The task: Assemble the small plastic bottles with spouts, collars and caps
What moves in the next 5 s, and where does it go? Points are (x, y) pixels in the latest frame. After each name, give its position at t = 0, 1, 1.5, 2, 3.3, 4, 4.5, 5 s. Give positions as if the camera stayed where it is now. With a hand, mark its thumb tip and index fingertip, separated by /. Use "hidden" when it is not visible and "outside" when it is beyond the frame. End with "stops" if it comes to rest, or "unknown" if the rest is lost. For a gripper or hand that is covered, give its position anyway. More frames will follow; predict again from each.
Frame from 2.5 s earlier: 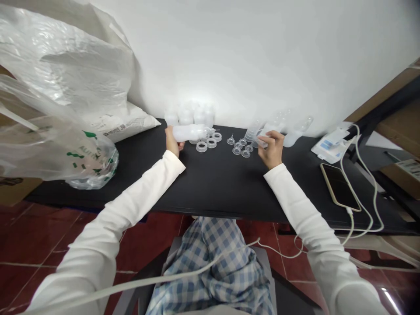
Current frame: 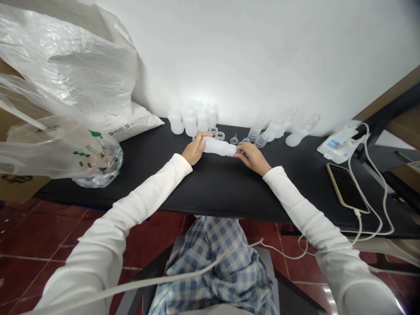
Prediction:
frosted plastic bottle body: (215, 146) (213, 148) (214, 147) (209, 140) (183, 128) stops
white plastic collar ring: (232, 151) (230, 152) (233, 151) (237, 148) (241, 145) (229, 142) (217, 151) (226, 151)
clear pointed spout: (239, 152) (237, 154) (240, 152) (242, 150) (247, 147) (234, 142) (232, 144) (256, 144)
left hand: (204, 139)/(208, 137) (201, 133)/(208, 142) (201, 134)/(208, 140) (192, 128)/(200, 134) (189, 142)/(176, 127) (228, 140)/(230, 138) (222, 137)/(224, 146) (231, 142)/(228, 146)
right hand: (234, 155)/(233, 151) (229, 162)/(229, 147) (234, 155)/(232, 149) (237, 152)/(235, 143) (240, 147)/(244, 143) (230, 142)/(229, 140) (235, 148)/(229, 151) (252, 144)/(252, 143)

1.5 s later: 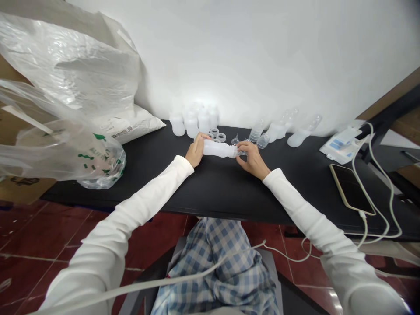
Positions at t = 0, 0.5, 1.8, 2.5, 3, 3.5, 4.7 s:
frosted plastic bottle body: (215, 149) (210, 141) (184, 129) stops
white plastic collar ring: (234, 152) (238, 149) (242, 146) (230, 143) (218, 152) (228, 152) (226, 147)
clear pointed spout: (241, 153) (243, 151) (249, 148) (235, 143) (233, 145) (257, 145) (260, 155)
left hand: (202, 136)/(209, 141) (193, 129)/(201, 136) (190, 143)/(177, 129) (229, 141)/(232, 139) (223, 138)/(226, 148) (232, 143)/(229, 147) (222, 150)/(225, 147)
right hand: (235, 156)/(233, 150) (238, 153)/(236, 145) (242, 148)/(245, 144) (231, 143)/(230, 142) (236, 149)/(230, 152) (253, 145)/(253, 144) (300, 134)/(322, 122)

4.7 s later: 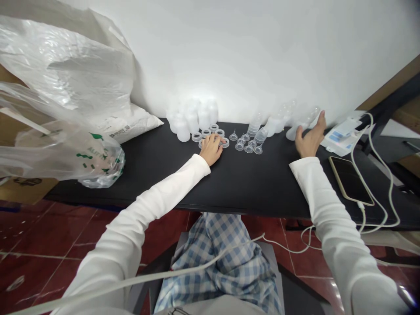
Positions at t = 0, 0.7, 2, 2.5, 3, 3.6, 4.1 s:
frosted plastic bottle body: (297, 130) hidden (223, 137) (219, 140) (220, 140) (219, 140) hidden
clear plastic cap: (314, 114) hidden (249, 135) (244, 143) stops
white plastic collar ring: (308, 121) hidden (241, 135) (235, 142) stops
left hand: (221, 146)/(224, 143) (221, 144)/(217, 144) (218, 131)/(219, 133) (207, 128)/(214, 135) stops

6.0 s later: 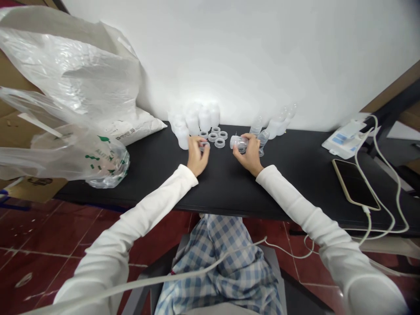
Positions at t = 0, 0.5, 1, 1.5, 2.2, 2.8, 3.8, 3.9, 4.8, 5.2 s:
clear plastic cap: (243, 144) (239, 141) (238, 143) (233, 141) (237, 141) (231, 143) (230, 145) (233, 140) (291, 123) (272, 132)
white plastic collar ring: (234, 143) (229, 140) (229, 142) (225, 141) (230, 140) (224, 142) (222, 144) (222, 143) (224, 145) (225, 146)
left hand: (209, 144)/(203, 142) (229, 132)/(226, 143) (227, 138)/(221, 145) (227, 132)/(221, 143) (231, 135)/(226, 144) (225, 132)/(221, 142) (224, 134)/(220, 143) (222, 135)/(219, 142) stops
right hand: (233, 146)/(240, 136) (231, 136)/(236, 140) (226, 143)/(232, 144) (234, 146)/(225, 142) (229, 143)/(232, 136) (231, 149)/(223, 146) (232, 150)/(224, 151) (234, 148)/(226, 149) (285, 125)/(293, 117) (267, 132)/(271, 125)

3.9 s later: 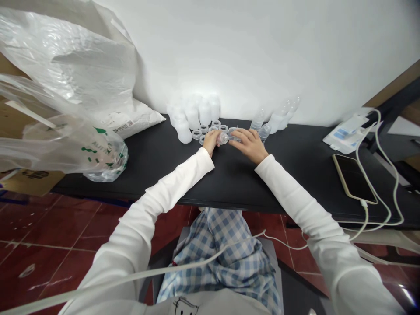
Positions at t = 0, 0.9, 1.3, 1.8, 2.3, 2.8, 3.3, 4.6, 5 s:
clear plastic cap: (234, 134) (294, 117) (274, 126) (266, 127) stops
white plastic collar ring: (222, 137) (225, 139) (225, 139) (233, 136) (233, 137) (226, 142) (234, 148) (224, 138) (221, 139)
clear pointed spout: (227, 137) (230, 138) (230, 139) (238, 136) (239, 138) (237, 140) (279, 131) (267, 143) (267, 143)
left hand: (222, 129)/(220, 136) (222, 131)/(221, 137) (223, 131)/(220, 138) (233, 132)/(229, 138) (240, 136)/(236, 134) (227, 127)/(229, 142) (238, 152)/(235, 146) (225, 143)/(228, 143) (231, 146)/(234, 150)
right hand: (235, 142)/(226, 143) (288, 118)/(296, 110) (268, 126)/(272, 119) (245, 138)/(244, 130) (238, 142)/(236, 137) (244, 144)/(235, 145) (274, 130)/(273, 130) (282, 125)/(297, 117) (275, 128)/(292, 115)

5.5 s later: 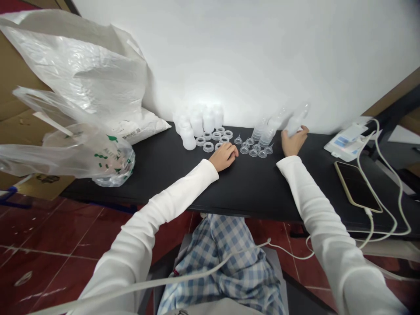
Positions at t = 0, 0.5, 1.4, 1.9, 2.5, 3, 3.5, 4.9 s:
frosted plastic bottle body: (293, 126) (267, 131) (237, 145) (231, 151) (227, 144) (220, 137) (220, 127) (169, 137)
clear cap with collar and spout: (304, 111) (279, 111) (259, 144) (253, 151) (247, 143) (254, 140) (276, 132) (258, 140)
left hand: (233, 154)/(236, 157) (240, 149)/(241, 136) (238, 150)/(239, 137) (225, 133)/(226, 146) (218, 132)/(221, 139) (206, 126)/(212, 134) (209, 126)/(214, 126) (195, 149)/(183, 141)
right hand: (285, 131)/(299, 125) (260, 137)/(274, 122) (259, 136)/(254, 141) (250, 148)/(248, 146) (243, 148)/(243, 136) (252, 143)/(249, 142) (266, 135)/(276, 125) (249, 143)/(257, 133)

